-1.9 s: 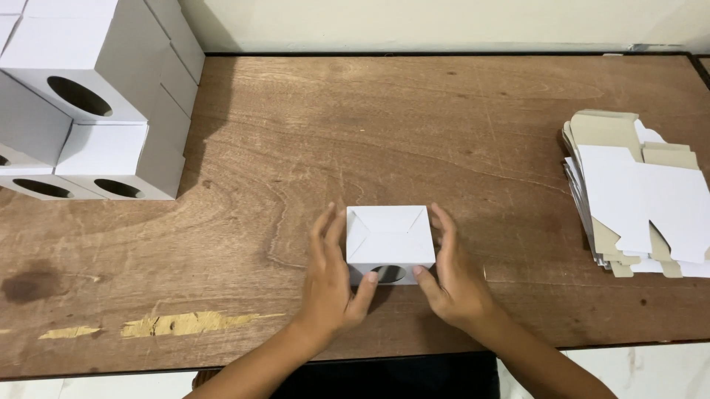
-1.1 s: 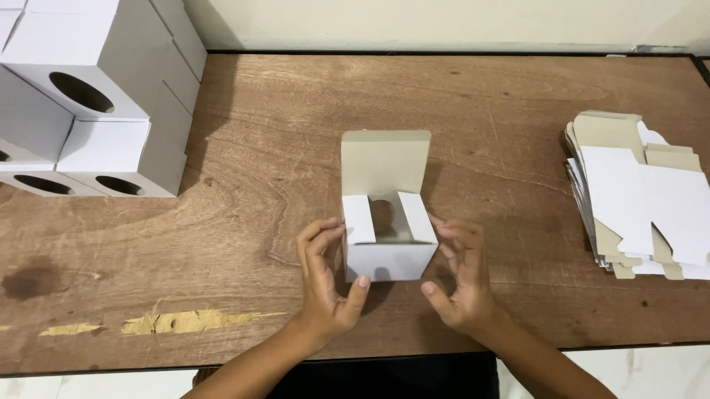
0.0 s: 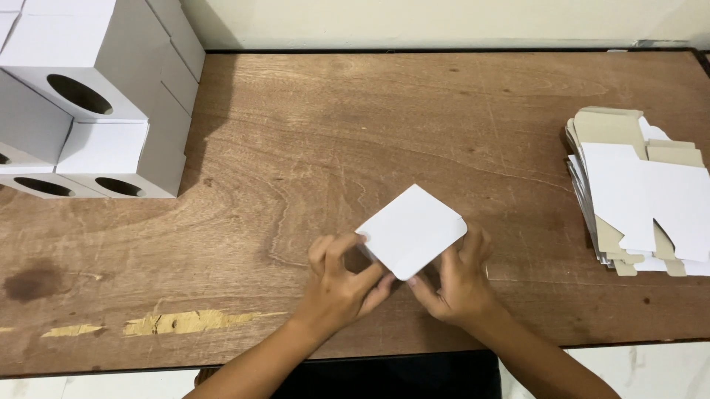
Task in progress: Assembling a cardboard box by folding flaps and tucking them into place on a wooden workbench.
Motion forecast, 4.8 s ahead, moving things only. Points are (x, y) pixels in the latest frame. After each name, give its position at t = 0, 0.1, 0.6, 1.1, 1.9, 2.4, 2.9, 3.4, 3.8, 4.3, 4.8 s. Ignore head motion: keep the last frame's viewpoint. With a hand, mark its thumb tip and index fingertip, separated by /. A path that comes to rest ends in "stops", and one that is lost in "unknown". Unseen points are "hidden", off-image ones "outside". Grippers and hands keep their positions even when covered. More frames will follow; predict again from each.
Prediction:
white cardboard box with oval window: (408, 237) (403, 234) (392, 224) (397, 226) (399, 232) (398, 232) (401, 235) (404, 244) (393, 236) (382, 224) (380, 227)
left hand: (394, 274)/(378, 266) (409, 286)/(398, 273) (374, 252)/(333, 204) (383, 260)/(377, 257) (383, 259)/(388, 267) (380, 259)/(386, 266) (386, 261)/(390, 271) (395, 279)/(402, 256) (370, 266)/(366, 273) (362, 264)/(382, 250) (403, 279)/(378, 255)
right hand: (409, 278)/(434, 228) (403, 288)/(427, 229) (417, 264)/(406, 246) (406, 268)/(398, 256) (400, 264)/(406, 267) (402, 265)/(405, 267) (412, 264)/(417, 270) (409, 290)/(427, 241) (419, 283)/(429, 227) (416, 267)/(443, 217) (409, 263)/(398, 236)

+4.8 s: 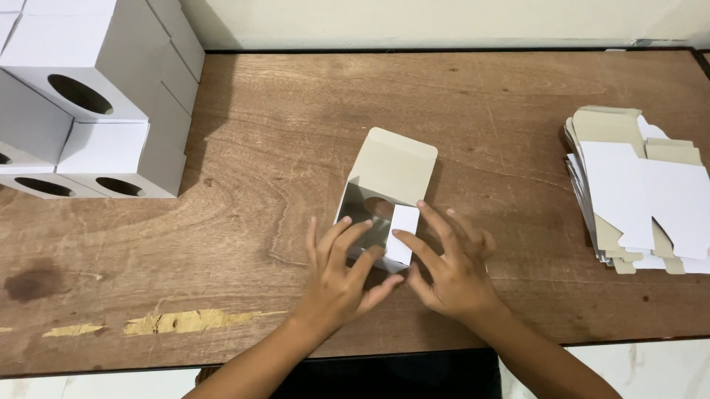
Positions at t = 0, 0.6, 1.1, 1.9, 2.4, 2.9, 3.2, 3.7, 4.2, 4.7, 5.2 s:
white cardboard box with oval window: (380, 225) (382, 220) (383, 220) (389, 225) (390, 224) (389, 226) (385, 227) (389, 223) (387, 239) (391, 246) (392, 248)
left hand: (404, 276)/(379, 253) (382, 265)/(384, 258) (367, 264)/(377, 251) (389, 269)/(377, 277) (384, 267)/(374, 278) (387, 268)/(384, 270) (391, 274)/(389, 269) (388, 267)/(382, 266) (414, 303)/(394, 287) (388, 288)/(368, 235) (363, 259)/(375, 226)
right hand: (410, 260)/(399, 234) (396, 259)/(399, 248) (407, 264)/(399, 255) (399, 270)/(403, 267) (401, 268)/(399, 263) (403, 267)/(401, 267) (400, 267)/(396, 265) (406, 262)/(410, 256) (410, 269)/(405, 256) (420, 259)/(407, 252) (417, 270)/(399, 259)

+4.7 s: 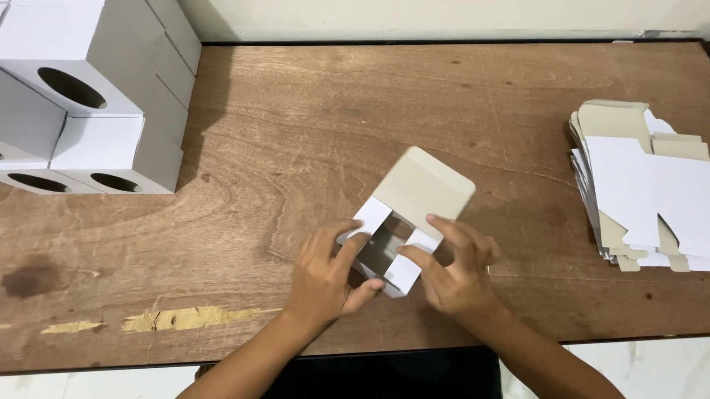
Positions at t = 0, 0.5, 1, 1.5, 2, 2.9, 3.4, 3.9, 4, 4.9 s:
left hand: (388, 287)/(368, 232) (363, 257)/(375, 224) (385, 275)/(356, 207) (374, 263)/(345, 219) (387, 276)/(350, 246) (375, 261)/(377, 265) (387, 273)/(386, 277) (386, 278)/(393, 279) (396, 280)/(393, 272) (379, 266)/(370, 262)
right hand: (420, 257)/(407, 250) (418, 268)/(400, 256) (423, 269)/(401, 241) (413, 271)/(437, 211) (422, 268)/(474, 228) (417, 260)/(424, 261) (405, 270)/(411, 267) (407, 276)/(408, 276) (410, 273)/(412, 273) (423, 262)/(429, 260)

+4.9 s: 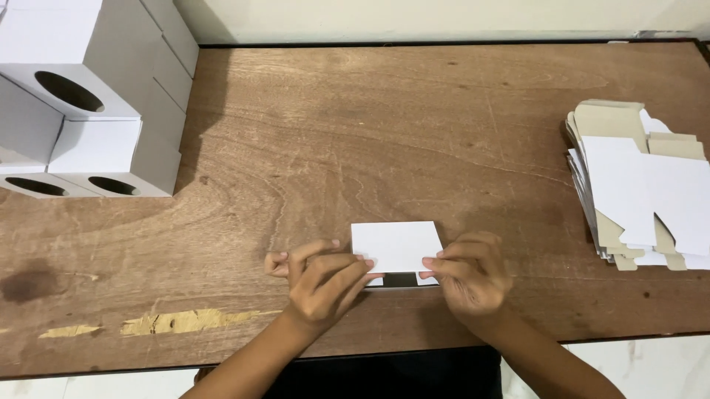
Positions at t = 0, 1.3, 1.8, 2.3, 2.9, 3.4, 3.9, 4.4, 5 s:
white cardboard box with oval window: (397, 253) (393, 243) (393, 244) (393, 241) (388, 233) (378, 223) (378, 222) (403, 231) (386, 256)
left hand: (377, 268)/(369, 264) (363, 254)/(359, 244) (365, 254)/(354, 252) (357, 246)/(347, 230) (353, 244)/(345, 219) (358, 245)/(364, 219) (358, 245)/(366, 210) (375, 256)/(385, 233) (344, 250)/(339, 216)
right hand: (421, 263)/(427, 261) (429, 249)/(431, 250) (428, 249)/(431, 249) (426, 249)/(428, 245) (426, 248)/(420, 236) (412, 251)/(404, 236) (411, 251)/(404, 241) (406, 267)/(430, 211) (426, 265)/(463, 214)

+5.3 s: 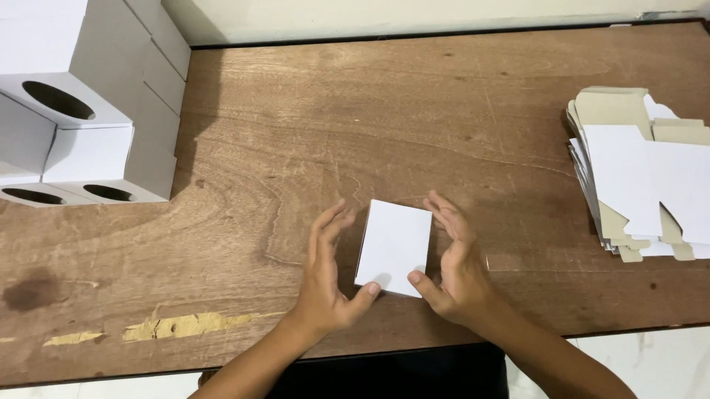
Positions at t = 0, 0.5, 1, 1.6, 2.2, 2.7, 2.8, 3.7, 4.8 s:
white cardboard box with oval window: (394, 248) (393, 255) (391, 265) (390, 241) (387, 246) (347, 258) (324, 262) (65, 100) (25, 117)
left hand: (379, 281)/(352, 217) (398, 309)/(354, 224) (364, 272)/(349, 222) (352, 254)/(346, 215) (392, 280)/(351, 204) (313, 261)/(306, 215) (280, 264)/(279, 219) outside (7, 194)/outside
right hand: (408, 273)/(442, 209) (417, 264)/(449, 217) (418, 262)/(438, 237) (417, 255)/(452, 210) (402, 262)/(425, 199) (361, 285)/(385, 220) (337, 290)/(352, 233) (74, 126)/(78, 65) (93, 181)/(28, 79)

